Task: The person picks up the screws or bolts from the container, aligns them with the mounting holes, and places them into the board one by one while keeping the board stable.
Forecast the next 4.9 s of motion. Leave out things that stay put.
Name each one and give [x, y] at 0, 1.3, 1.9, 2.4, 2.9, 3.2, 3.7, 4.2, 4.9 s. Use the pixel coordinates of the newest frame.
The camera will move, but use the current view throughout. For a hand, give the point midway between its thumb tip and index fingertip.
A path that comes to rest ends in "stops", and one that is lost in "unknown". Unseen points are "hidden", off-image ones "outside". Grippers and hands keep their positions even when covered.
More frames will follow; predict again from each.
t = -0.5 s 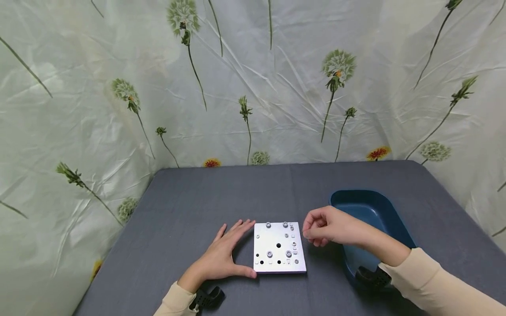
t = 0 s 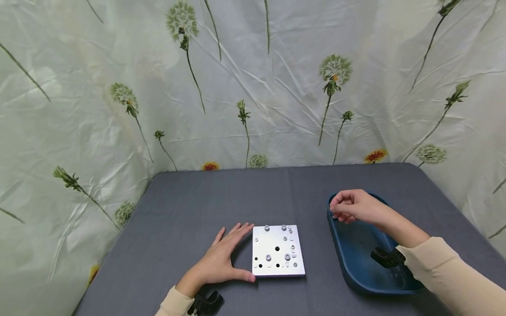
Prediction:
small silver bolt: hidden hidden hidden hidden hidden hidden [332, 212] [322, 213] [296, 228]
right hand: [329, 211] [334, 221] [333, 222] [335, 222] [335, 217] [333, 216] [330, 214] [319, 215] [294, 229]

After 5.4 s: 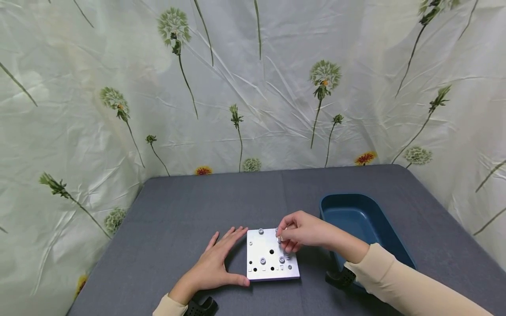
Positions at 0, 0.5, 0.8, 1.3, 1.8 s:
small silver bolt: [279, 239] [273, 248] stops
right hand: [277, 240] [269, 250] stops

